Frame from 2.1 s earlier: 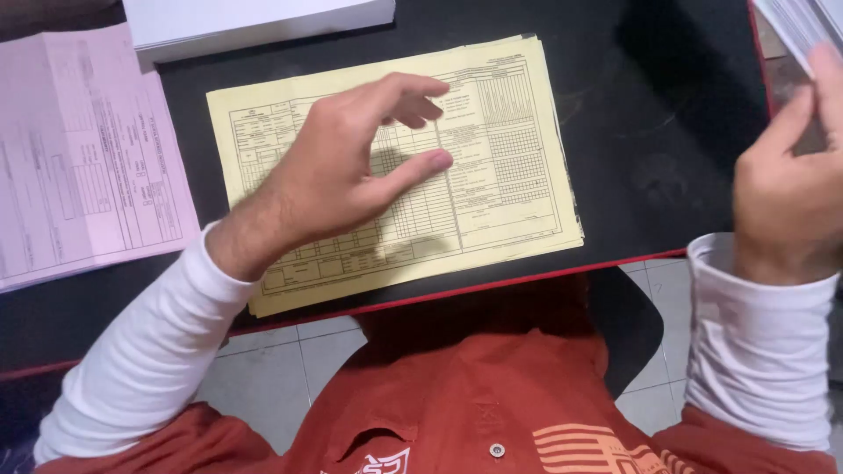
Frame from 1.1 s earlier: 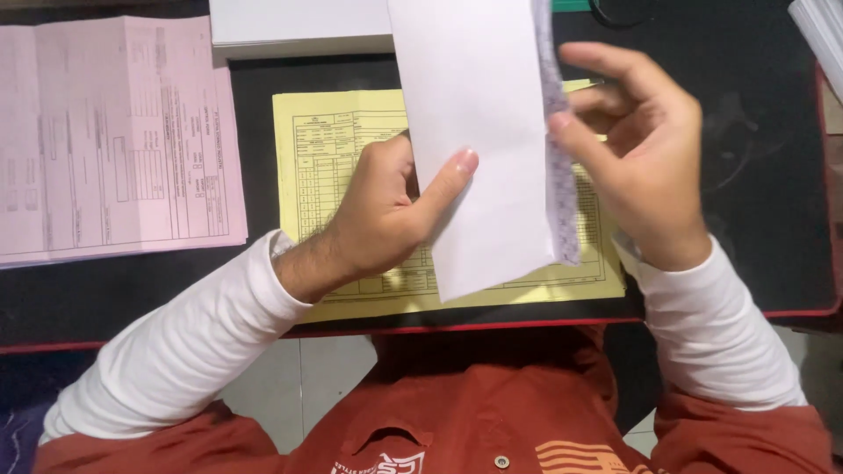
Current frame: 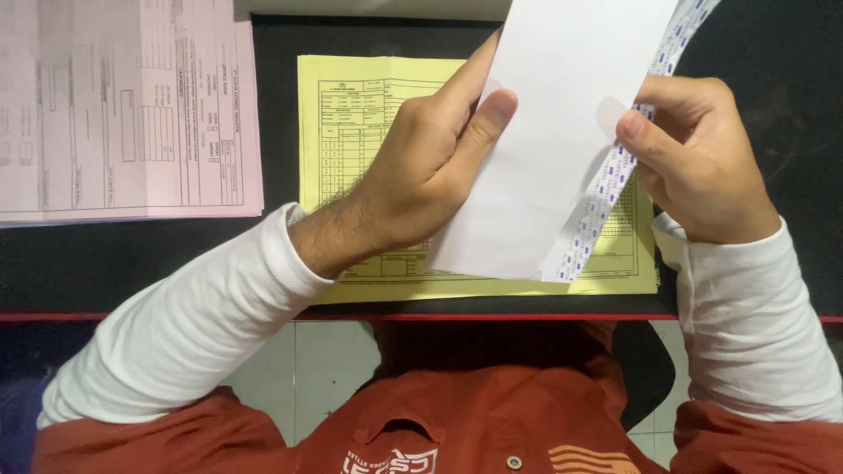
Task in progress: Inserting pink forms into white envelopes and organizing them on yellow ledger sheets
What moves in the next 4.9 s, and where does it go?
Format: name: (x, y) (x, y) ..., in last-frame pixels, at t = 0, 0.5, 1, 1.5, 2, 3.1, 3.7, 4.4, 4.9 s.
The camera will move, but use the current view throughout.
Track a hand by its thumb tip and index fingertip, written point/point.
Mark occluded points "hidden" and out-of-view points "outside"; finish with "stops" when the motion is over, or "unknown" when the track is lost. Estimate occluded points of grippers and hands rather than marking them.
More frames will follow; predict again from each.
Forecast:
white envelope: (560, 118) (560, 122) (523, 105) (548, 103) (533, 105) (523, 90) (520, 108) (509, 133) outside
pink form: hidden hidden (625, 119) (608, 117) (633, 121) (722, 121) (686, 119) (726, 165) (754, 117)
left hand: (506, 98)/(524, 21) (491, 80)/(527, 50) (460, 39)/(455, 89) (494, 89)/(505, 29) (476, 55)/outside (482, 58)/(465, 1) (502, 72)/outside (500, 87)/(484, 37) outside
right hand: (618, 120)/(588, 100) (605, 116)/(610, 135) (691, 74)/(676, 82) (606, 85)/(634, 69) (657, 67)/(641, 44) (774, 41)/(784, 48) (711, 57)/(723, 26) (747, 96)/(688, 69) (761, 41)/(768, 64)

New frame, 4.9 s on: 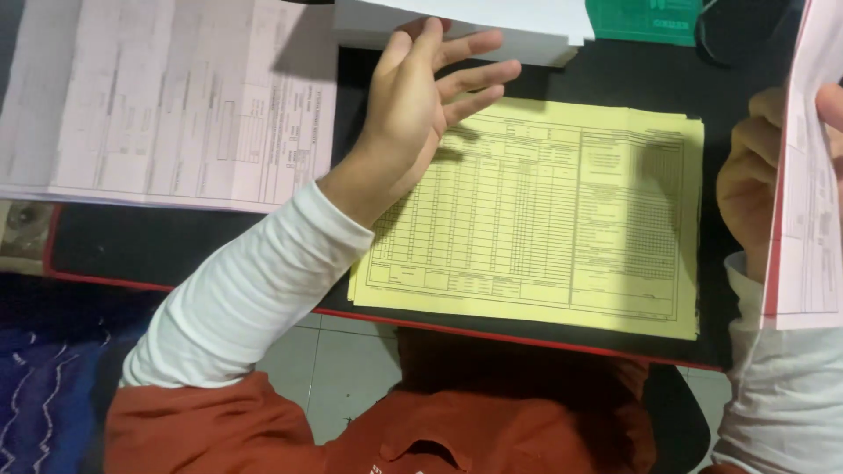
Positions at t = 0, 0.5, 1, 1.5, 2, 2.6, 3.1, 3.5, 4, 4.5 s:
white envelope: (468, 13) (476, 24) (507, 13) (496, 24) (510, 28) (501, 34) (491, 20) outside stops
pink form: (806, 171) (790, 162) (796, 165) (781, 173) (780, 174) (764, 171) (780, 164) (707, 159) (643, 165) (658, 154)
left hand: (438, 23)/(460, 27) (447, 77)/(506, 27) outside (468, 37)/(482, 11) (489, 5)/(481, 39) (449, 22)/(458, 55) (472, 34)/(460, 44) (600, 147)/(614, 102) (625, 205)/(601, 185) (602, 178)/(544, 171)
right hand: (815, 102)/(821, 124) (803, 94)/(801, 109) (807, 97)/(805, 101) (811, 96)/(798, 117) (817, 97)/(773, 98) (802, 101)/(740, 106) (837, 91)/(769, 87) (766, 152)/(766, 111) (687, 178)/(692, 140) (678, 195)/(691, 125)

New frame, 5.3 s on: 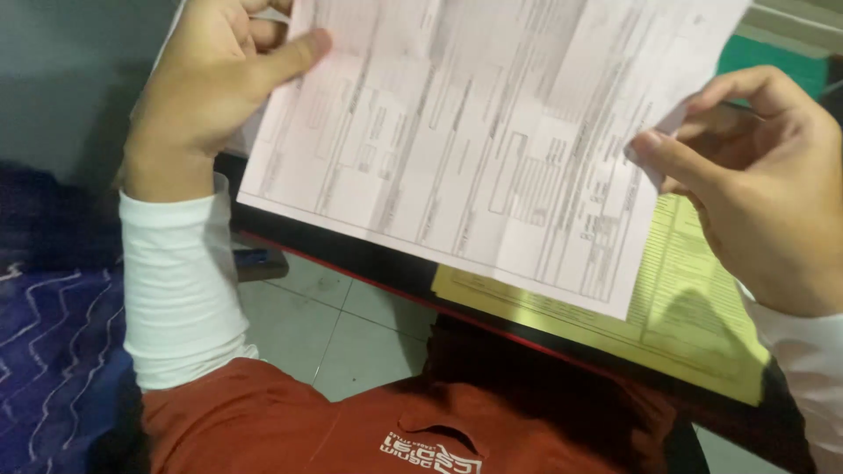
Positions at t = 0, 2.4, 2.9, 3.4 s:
pink form: (474, 125) (297, 79) (297, 85) (283, 80)
left hand: (328, 42)/(330, 12) (200, 47)/(160, 32) (196, 46)/(161, 51) (290, 105)/(277, 14)
right hand: (637, 141)/(689, 113) (370, 188)/(390, 125) (349, 172)/(352, 127) (363, 172)/(354, 115)

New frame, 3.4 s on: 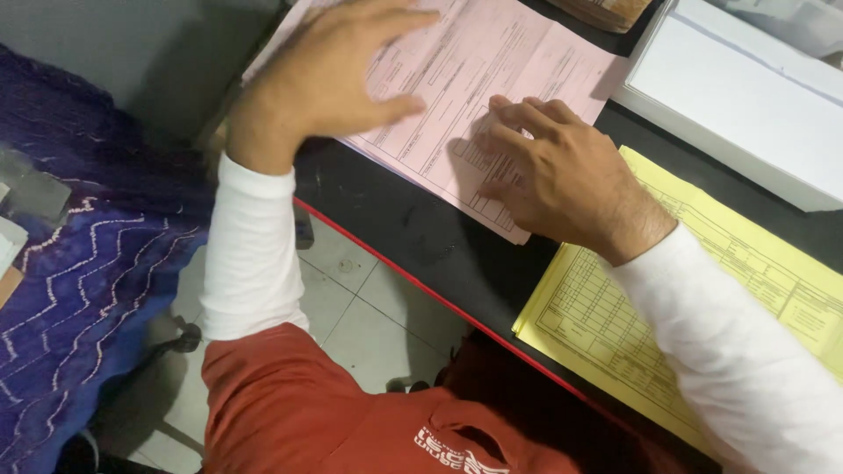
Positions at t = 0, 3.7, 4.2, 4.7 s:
pink form: (441, 92) (460, 83) stops
left hand: (420, 110)/(434, 15) (735, 334)/(721, 283) (719, 337)/(699, 287) (717, 337)/(702, 293)

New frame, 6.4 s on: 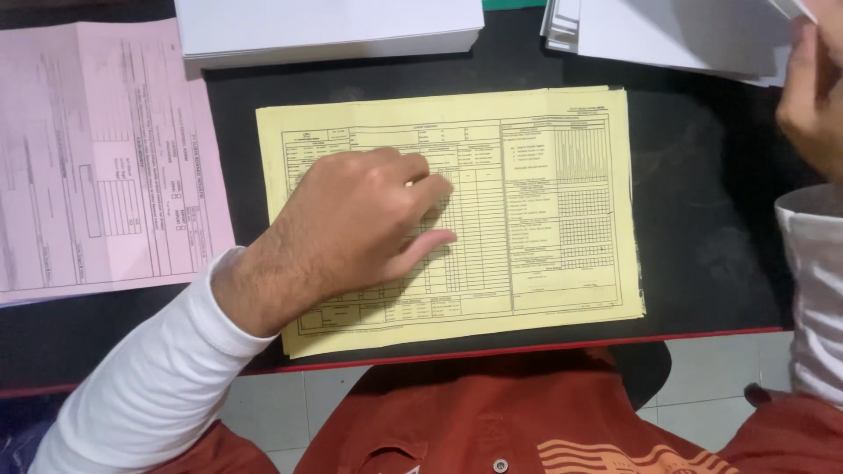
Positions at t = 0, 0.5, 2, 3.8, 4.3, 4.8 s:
white envelope: (790, 11) (343, 86) (458, 265) (301, 7) (277, 9) (264, 26)
left hand: (456, 239)/(412, 213) (430, 140)/(444, 156) (449, 191)/(465, 163) (327, 102)/outside (296, 70)/outside (359, 98)/(329, 8)
right hand: (796, 30)/outside (467, 245)/(484, 182) (514, 174)/(504, 140) outside (419, 51)/outside (490, 195)/(515, 143)

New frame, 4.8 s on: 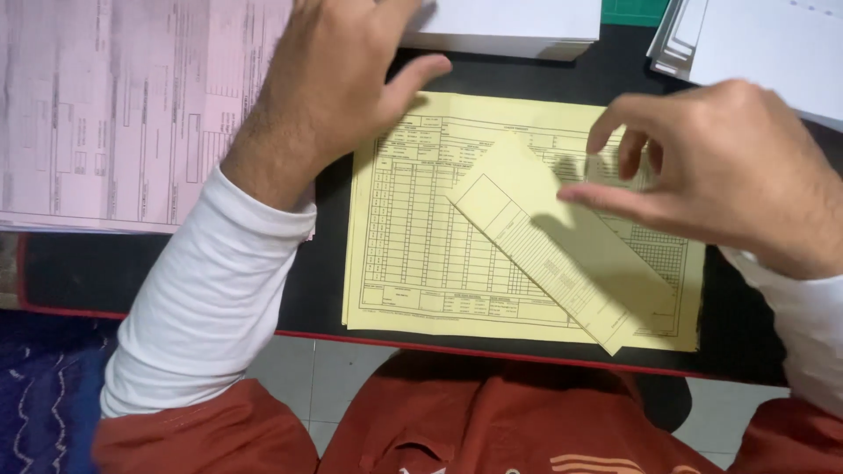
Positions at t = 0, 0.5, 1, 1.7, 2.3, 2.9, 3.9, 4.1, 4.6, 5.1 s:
creased yellow form: (562, 241) (568, 260) (558, 230) (610, 182) (574, 142) (582, 146) (616, 202) (595, 207) (570, 182) (524, 240)
left hand: (466, 87)/outside (485, 247)/(526, 170) (508, 163)/(507, 182) (590, 203)/(546, 39) (547, 117)/(568, 70) (563, 138)/(575, 93) (587, 206)/(573, 121) (570, 166)/(561, 151) (374, 67)/outside (310, 145)/(351, 45)
right hand: (570, 201)/(603, 155) (566, 253)/(596, 207) (570, 236)/(590, 200) (640, 145)/(634, 180) (636, 125)/(637, 66) (621, 147)/(626, 69) (627, 153)/(657, 111) (620, 146)/(623, 110) (784, 89)/(796, 116) (701, 184)/(717, 198)

